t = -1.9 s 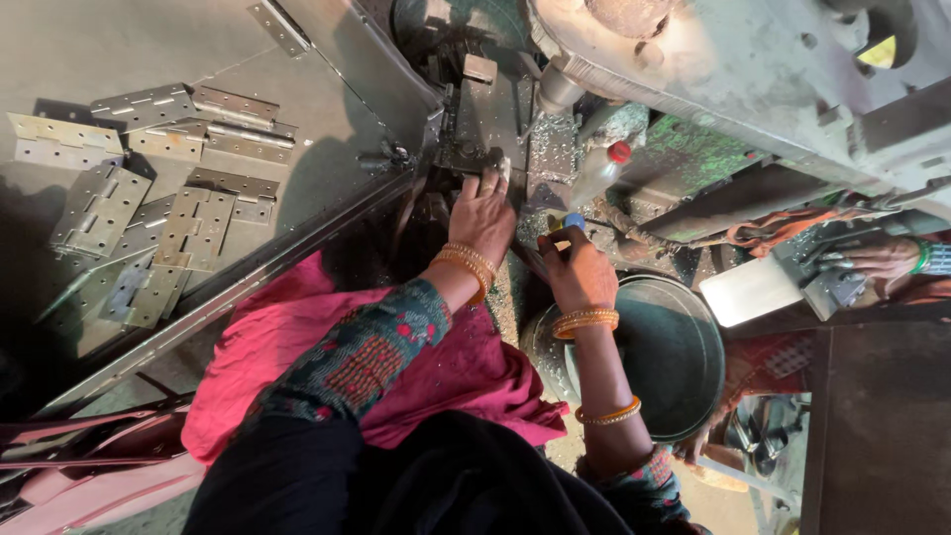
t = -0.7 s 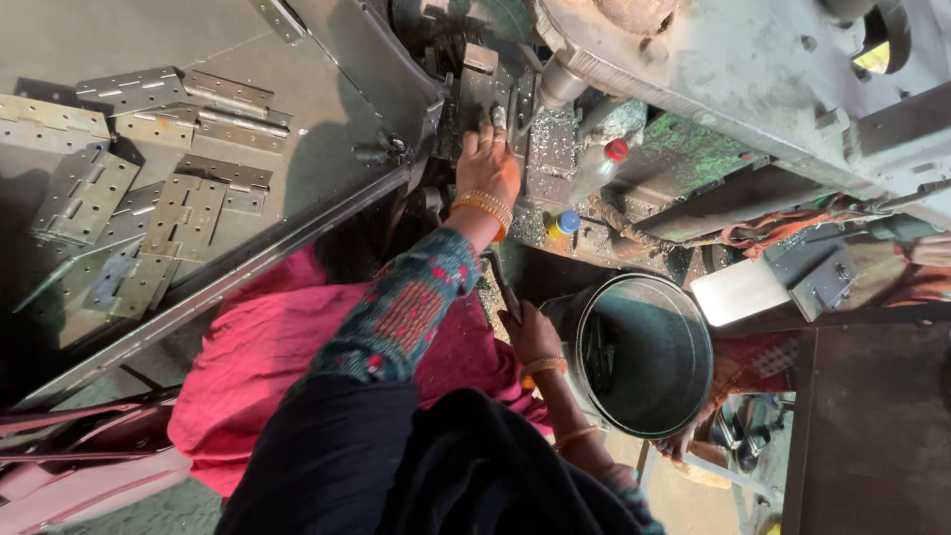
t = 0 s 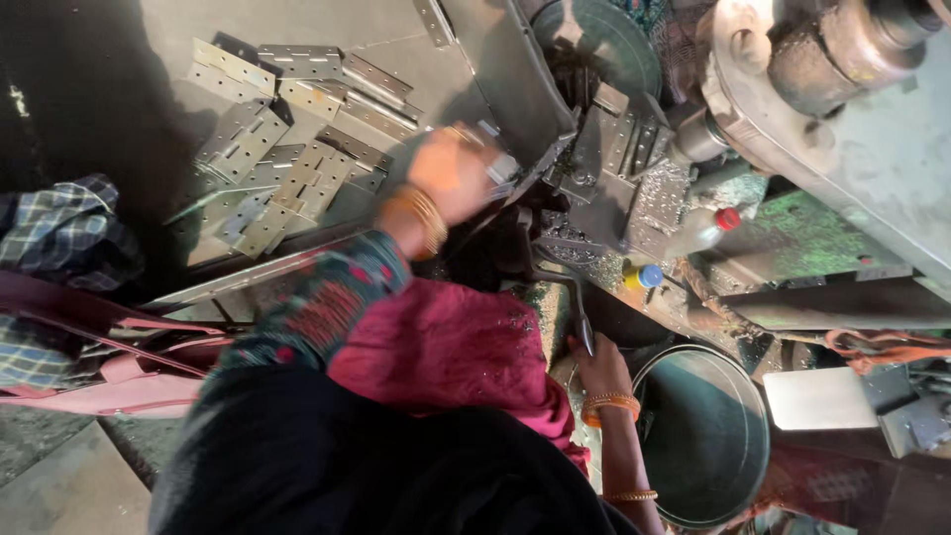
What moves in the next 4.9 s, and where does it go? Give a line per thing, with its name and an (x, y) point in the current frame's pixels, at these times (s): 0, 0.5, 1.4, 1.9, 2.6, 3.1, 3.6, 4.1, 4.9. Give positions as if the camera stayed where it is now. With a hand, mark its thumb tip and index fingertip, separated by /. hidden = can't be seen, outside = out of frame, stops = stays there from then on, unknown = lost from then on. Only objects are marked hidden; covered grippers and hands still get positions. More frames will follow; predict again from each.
brownish steel hinge: (376, 80) (375, 76) (603, 219) (605, 195) (615, 168) (623, 147) (600, 217) (603, 212) (615, 177)
left hand: (481, 183)/(484, 163) (389, 84)/(399, 79) (598, 266)/(598, 241) (591, 243)/(586, 230) (604, 219)/(598, 215) (593, 200)/(609, 184) (579, 251)/(590, 223) (593, 244)/(586, 235) (607, 205)/(603, 201)
right hand: (576, 348)/(581, 349) (565, 344)/(592, 336) (600, 331)/(618, 322) (571, 339)/(587, 349) (564, 344)/(574, 348) (579, 342)/(590, 342) (589, 335)/(609, 327) (578, 331)/(603, 331) (567, 338)/(579, 350)

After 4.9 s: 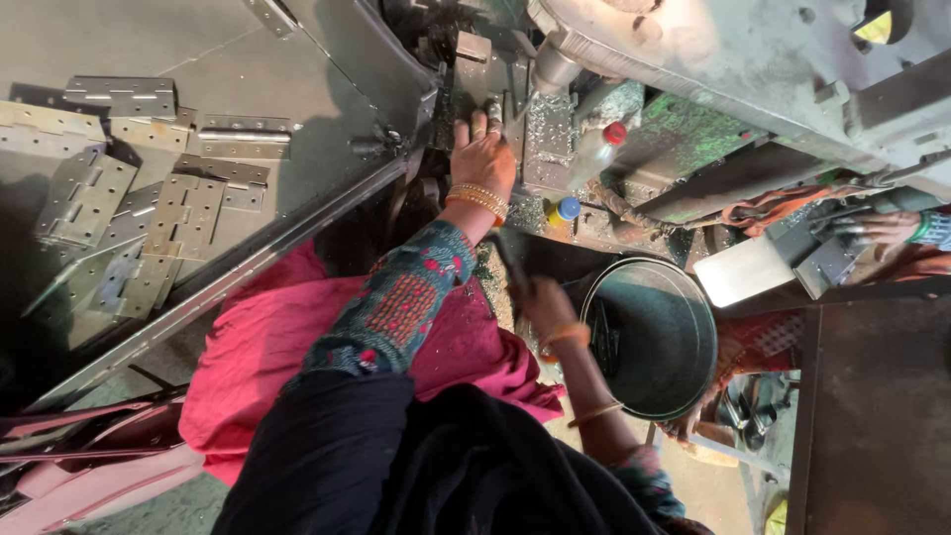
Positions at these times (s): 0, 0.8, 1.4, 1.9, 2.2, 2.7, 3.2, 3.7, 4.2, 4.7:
brownish steel hinge: (502, 119) (503, 84) (506, 87) (506, 87) (506, 87) (506, 87) (506, 87) hidden hidden hidden
pale steel hinge: (49, 129) (49, 129) (49, 129) (59, 119) (116, 137) (193, 115) (502, 150) (500, 128) (501, 112) (501, 89)
dark grey steel hinge: (120, 97) (120, 97) (138, 84) (290, 108) stops
left hand: (504, 149)/(500, 146) (506, 136)/(503, 122) (200, 102)/(152, 91) (109, 102)/outside (138, 130)/(84, 122) (200, 138)/(200, 115) (497, 191)/(512, 173) (500, 163)/(490, 156) (498, 150)/(492, 153) (497, 138)/(497, 133)

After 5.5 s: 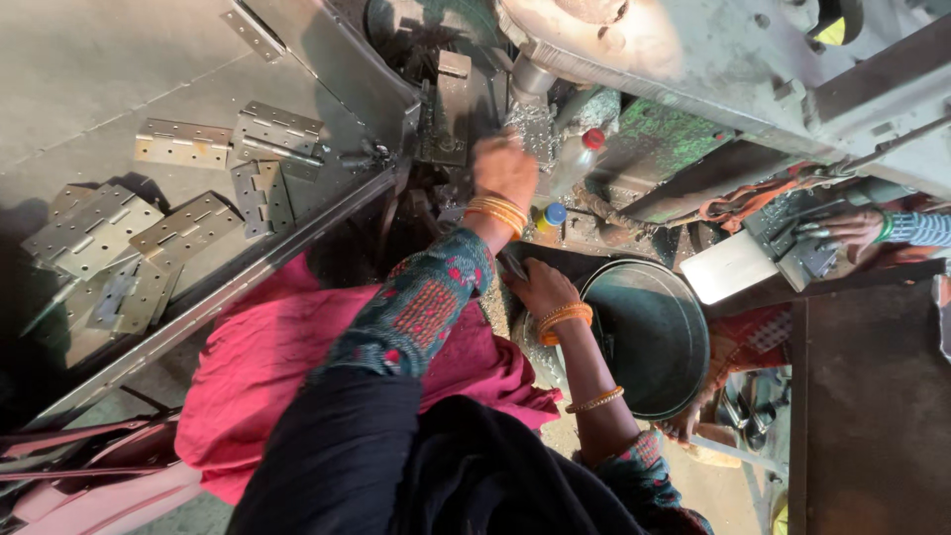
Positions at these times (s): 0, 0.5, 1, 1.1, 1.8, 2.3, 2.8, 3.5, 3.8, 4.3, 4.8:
bent metal lever handle: (513, 265) (518, 259) (503, 276) (503, 278) (498, 280) (498, 276) (504, 270) (502, 268) (499, 281) (507, 254) (508, 267)
pale steel hinge: (502, 143) (485, 151) (484, 137) (485, 141) (486, 131) (484, 119) (492, 99) (488, 103) (488, 103) hidden hidden
dark steel hinge: (262, 198) (262, 198) (262, 198) (262, 198) (262, 198) (262, 198) (262, 198) (262, 198) (372, 148) (482, 160) (486, 140)
left hand: (521, 154)/(518, 146) (495, 182)/(491, 191) (491, 170)/(486, 166) (486, 178)/(480, 170) (488, 162)/(486, 149) (490, 156)/(485, 138) (487, 149)/(479, 125) (255, 175)/(202, 155) (377, 172)/(383, 166) (486, 189)/(478, 168) (487, 173)/(477, 155)
right hand: (505, 275)/(527, 278) (504, 267)/(530, 271) (499, 296)/(520, 296) (503, 291)/(521, 293) (497, 295)/(513, 301) (499, 298)/(510, 304) (508, 296)/(516, 294) (507, 301)/(515, 297) (495, 300)/(511, 305) (505, 270)/(532, 275) (508, 293)/(523, 295)

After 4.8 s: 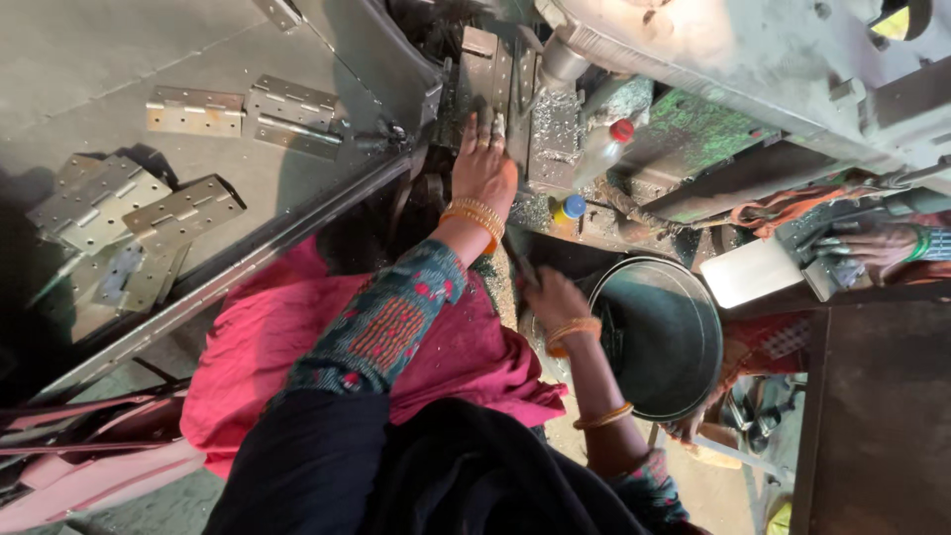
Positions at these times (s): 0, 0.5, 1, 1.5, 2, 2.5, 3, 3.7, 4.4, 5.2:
bent metal lever handle: (522, 259) (519, 264) (511, 275) (511, 274) (522, 245) (523, 243) (523, 241) (524, 248) (513, 268) (516, 260)
dark steel hinge: (507, 125) (508, 114) (510, 100) (513, 83) (500, 174) (515, 159) (502, 155) (507, 124) (507, 113) (511, 96)
left hand: (506, 161)/(497, 140) (509, 153)/(504, 139) (512, 141)/(505, 122) (515, 129)/(513, 120) (486, 203)/(494, 187) (514, 176)/(515, 160) (492, 185)/(489, 169) (508, 156)/(500, 149) (508, 151)/(499, 134) (505, 147)/(499, 134)
right hand: (520, 286)/(535, 288) (513, 287)/(526, 293) (512, 291)/(517, 295) (508, 295)/(524, 297) (521, 266)/(545, 256) (520, 260)/(548, 248) (519, 254)/(547, 246) (518, 268)/(541, 263) (506, 293)/(521, 295) (515, 281)/(531, 286)

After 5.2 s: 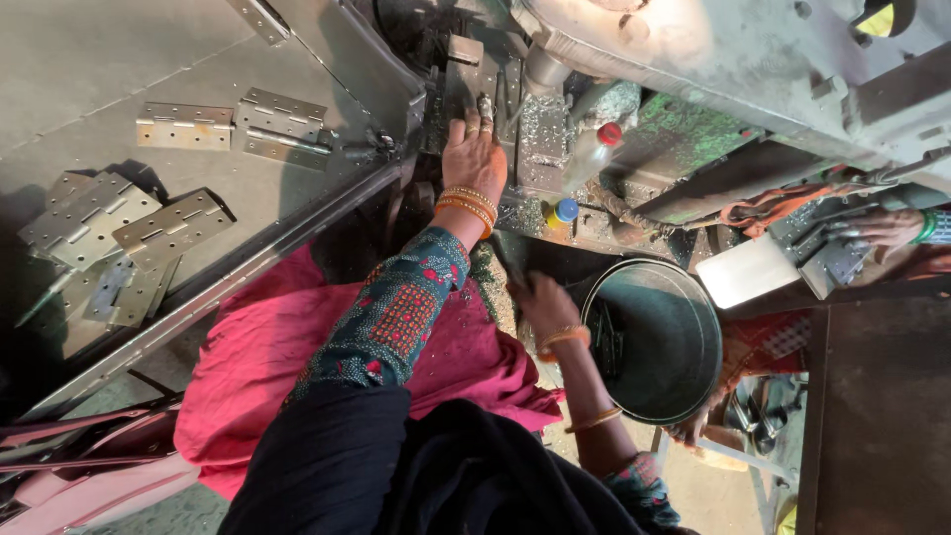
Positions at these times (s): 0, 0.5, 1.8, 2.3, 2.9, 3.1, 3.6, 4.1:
bent metal lever handle: (508, 265) (510, 263) (508, 220) (509, 221) (507, 225) (509, 230) (514, 245) (504, 281)
dark grey steel hinge: (281, 113) (281, 113) (281, 113) (280, 135) (245, 150) (320, 140) (494, 160) (491, 143)
left hand: (493, 152)/(487, 139) (490, 154)/(480, 143) (256, 137)/(224, 89) (290, 152)/(268, 124) (277, 160)/(243, 147) (316, 151)/(297, 125) (486, 193)/(482, 181) (493, 174)/(485, 162)
right hand: (507, 286)/(524, 290) (508, 284)/(525, 292) (534, 210)/(554, 209) (532, 209)/(555, 213) (527, 223)/(552, 226) (524, 240)/(551, 238) (509, 267)/(532, 250) (499, 302)/(518, 301)

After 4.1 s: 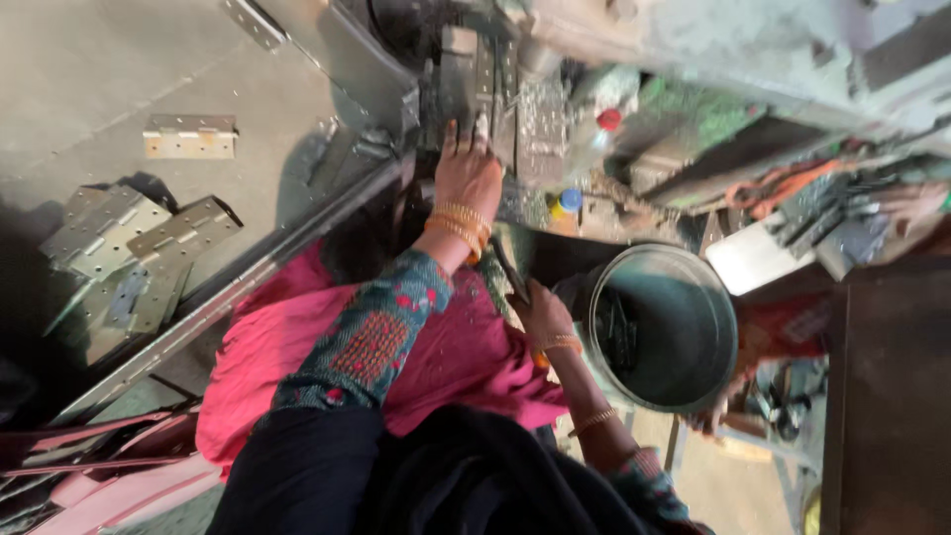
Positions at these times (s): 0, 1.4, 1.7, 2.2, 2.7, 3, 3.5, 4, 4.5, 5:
bent metal lever handle: (511, 272) (513, 265) (511, 263) (514, 265) (508, 267) (512, 264) (515, 269) (510, 270) (520, 233) (519, 236)
dark grey steel hinge: (490, 134) (493, 115) (493, 109) (495, 100) (495, 99) (497, 84) (497, 76) (497, 81) (491, 159) (494, 143)
left hand: (494, 166)/(486, 153) (489, 153)/(484, 157) (488, 150)/(484, 147) (492, 147)/(489, 141) (491, 146)/(482, 151) (498, 119)/(490, 106) (498, 122)/(492, 114) (497, 121)/(495, 110) (482, 179)/(489, 162) (511, 174)/(491, 146)
right hand: (507, 293)/(526, 291) (513, 285)/(530, 291) (513, 279)/(529, 281) (510, 283)/(530, 287) (505, 288)/(519, 288) (514, 279)/(530, 284) (511, 287)/(530, 287) (508, 292)/(526, 293) (528, 243)/(551, 239) (527, 258)/(545, 250)

